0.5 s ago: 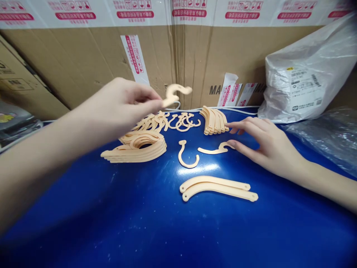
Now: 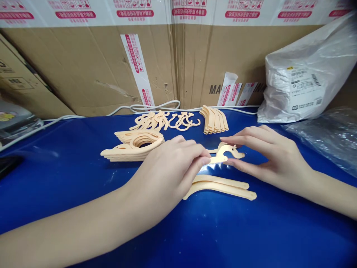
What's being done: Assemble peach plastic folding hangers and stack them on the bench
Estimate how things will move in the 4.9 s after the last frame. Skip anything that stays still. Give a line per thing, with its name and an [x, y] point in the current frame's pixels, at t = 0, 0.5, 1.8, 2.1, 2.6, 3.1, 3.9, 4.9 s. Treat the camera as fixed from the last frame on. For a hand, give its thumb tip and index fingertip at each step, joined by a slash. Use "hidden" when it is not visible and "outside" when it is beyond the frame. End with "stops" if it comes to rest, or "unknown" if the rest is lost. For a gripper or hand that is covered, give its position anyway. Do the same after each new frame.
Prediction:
small peach hanger clip: [220, 157] [219, 153] [213, 146] [211, 145] [212, 143] [213, 142] [211, 142] [215, 145]
left hand: [208, 157]/[208, 165] [208, 156]/[210, 152] [190, 190]/[197, 190] [190, 189]/[197, 190] [193, 189]/[198, 177] [192, 191]/[192, 173] [191, 191]/[192, 173] [208, 146]/[202, 148]
right hand: [230, 157]/[222, 145] [236, 149]/[229, 145] [224, 145]/[220, 143] [224, 145]/[219, 142] [224, 142]/[220, 140] [228, 146]/[222, 141] [223, 145]/[216, 142] [227, 143]/[221, 143]

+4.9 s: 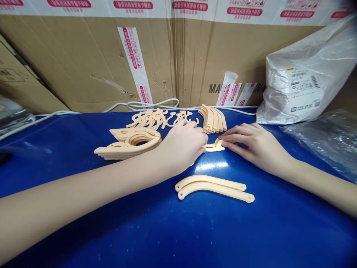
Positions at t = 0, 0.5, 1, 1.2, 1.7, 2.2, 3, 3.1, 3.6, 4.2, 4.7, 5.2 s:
peach plastic hanger hook: [177, 152] [177, 152] [177, 152] [191, 162] [211, 156] [214, 171] [204, 136] [203, 134] [205, 132] [210, 127] [211, 131] [207, 138]
long curved peach hanger arm: [214, 188] [214, 188] [214, 188] [214, 188] [214, 188] [214, 188] [214, 188] [214, 188] [215, 190] [189, 187] [168, 170] [183, 165]
small peach hanger clip: [213, 145] [214, 146] [211, 146] [211, 146] [197, 147] stops
left hand: [206, 147]/[200, 148] [204, 145]/[202, 148] [186, 160]/[177, 163] [181, 161]/[175, 167] [197, 156]/[196, 157] [200, 169]/[196, 170] [185, 158]/[194, 156] [195, 180]/[190, 179] [197, 193]/[190, 189] [184, 144]/[186, 156] [184, 167]/[174, 177] [186, 167]/[180, 177]
right hand: [225, 144]/[219, 143] [225, 143]/[218, 140] [224, 143]/[218, 139] [225, 142]/[219, 139] [222, 142]/[208, 125] [203, 141]/[209, 146] [199, 148]/[201, 154] [199, 147]/[195, 151] [199, 147]/[199, 140] [202, 142]/[203, 133] [203, 145]/[200, 129] [201, 149]/[197, 126]

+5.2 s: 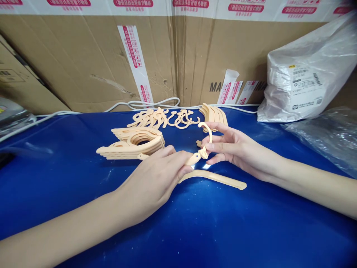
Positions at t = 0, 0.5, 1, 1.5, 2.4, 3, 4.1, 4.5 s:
peach plastic hanger hook: [210, 136] [209, 139] [209, 141] [208, 140] [210, 142] [213, 140] [214, 143] [196, 136]
long curved peach hanger arm: [187, 163] [158, 163] [161, 170] [160, 171] [159, 171] [158, 172] [154, 174] [166, 192]
left hand: [190, 164]/[184, 175] [192, 172]/[189, 168] [199, 180]/[195, 169] [194, 173]/[191, 167] [195, 173]/[190, 165] [195, 174]/[190, 165] [191, 171]/[189, 171] [197, 167]/[187, 173]
right hand: [205, 147]/[200, 124] [205, 152]/[193, 125] [208, 154]/[194, 126] [205, 154]/[196, 130] [204, 154]/[193, 127] [203, 153]/[194, 127] [202, 160]/[200, 132] [200, 180]/[199, 176]

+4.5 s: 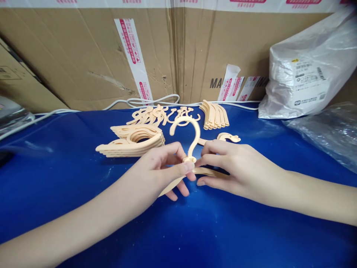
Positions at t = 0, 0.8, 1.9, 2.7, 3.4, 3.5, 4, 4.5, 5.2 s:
peach plastic hanger hook: [197, 132] [192, 135] [199, 144] [215, 157] [208, 151] [207, 150] [227, 144] [232, 139] [224, 145]
long curved peach hanger arm: [166, 189] [162, 191] [160, 201] [162, 187] [165, 190] [202, 201] [226, 165] [239, 162] [223, 169]
long curved peach hanger arm: [211, 173] [218, 163] [212, 176] [229, 176] [216, 156] [214, 147] [229, 136] [234, 134] [228, 140]
small peach hanger clip: [216, 144] [216, 144] [216, 144] [216, 144] hidden hidden hidden [205, 157] [181, 171]
small peach hanger clip: [216, 141] [216, 141] [216, 141] [216, 141] [216, 141] [216, 141] [212, 145] [207, 151] [181, 166]
left hand: [198, 163]/[188, 170] [197, 153]/[199, 169] [205, 165]/[211, 169] [206, 180]/[195, 196] [212, 201]/[201, 186] [215, 206]/[201, 192] [226, 174]/[220, 157] [209, 217]/[204, 158] [184, 172]/[178, 172]
right hand: [201, 177]/[201, 173] [228, 164]/[220, 169] [213, 183]/[222, 181] [214, 188]/[220, 175] [224, 181]/[212, 172] [226, 169]/[219, 167] [240, 144]/[235, 143] [241, 137]/[232, 135] [226, 175]/[224, 172]

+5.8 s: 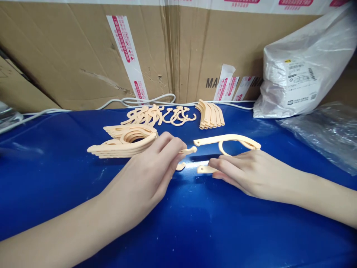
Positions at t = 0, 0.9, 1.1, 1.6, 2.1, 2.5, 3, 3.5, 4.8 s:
peach plastic hanger hook: [221, 146] [207, 132] [205, 134] [202, 143] [203, 146] [202, 145] [202, 146] [202, 146] [199, 137]
long curved peach hanger arm: [215, 170] [204, 157] [203, 159] [202, 165] [204, 168] [203, 169] [202, 170] [202, 169] [208, 167]
long curved peach hanger arm: [228, 138] [211, 123] [209, 127] [207, 137] [208, 140] [207, 140] [207, 140] [207, 140] [205, 129]
small peach hanger clip: [183, 152] [177, 157] [178, 159] [178, 163] [178, 168] [178, 172] [176, 174] [175, 176] [145, 168]
left hand: [180, 155]/[185, 162] [187, 161]/[174, 164] [187, 165]/[171, 166] [185, 169]/[165, 170] [189, 173]/[167, 175] [187, 173]/[166, 177] [187, 173]/[169, 177] [186, 173]/[170, 177] [179, 167]/[171, 185]
right hand: [215, 175]/[211, 168] [200, 162]/[196, 157] [199, 165]/[195, 159] [201, 171]/[193, 166] [203, 173]/[196, 172] [202, 174]/[193, 170] [201, 175]/[192, 170] [201, 174]/[194, 171] [216, 136]/[210, 142]

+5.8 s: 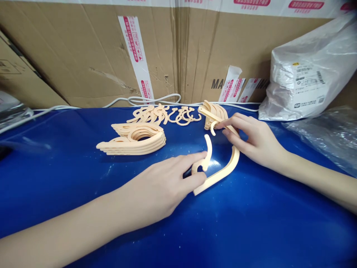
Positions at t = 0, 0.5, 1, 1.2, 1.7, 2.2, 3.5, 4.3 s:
peach plastic hanger hook: [213, 127] [211, 127] [204, 150] [205, 153] [202, 160] [187, 155] [193, 152] hidden
long curved peach hanger arm: [221, 175] [218, 173] [208, 173] [206, 176] [205, 180] [173, 170] [189, 141] [195, 140]
long curved peach hanger arm: [219, 121] [217, 122] [208, 141] [208, 144] [208, 151] [199, 166] [195, 161] [190, 159]
small peach hanger clip: [206, 160] [200, 159] [194, 158] [193, 159] [194, 159] [186, 143] [196, 145] [195, 146]
left hand: [186, 177]/[199, 182] [198, 187]/[205, 182] [181, 162]/[190, 154] [177, 158]/[181, 156] [175, 155]/[172, 167] [184, 158]/[180, 144] [182, 145]/[192, 140] [181, 144]/[186, 142]
right hand: [226, 133]/[217, 131] [223, 137]/[216, 133] [221, 154]/[211, 153] [221, 158]/[212, 156] [218, 169]/[209, 163] [212, 191]/[188, 164] [243, 116]/[238, 98] [218, 150]/[216, 155]

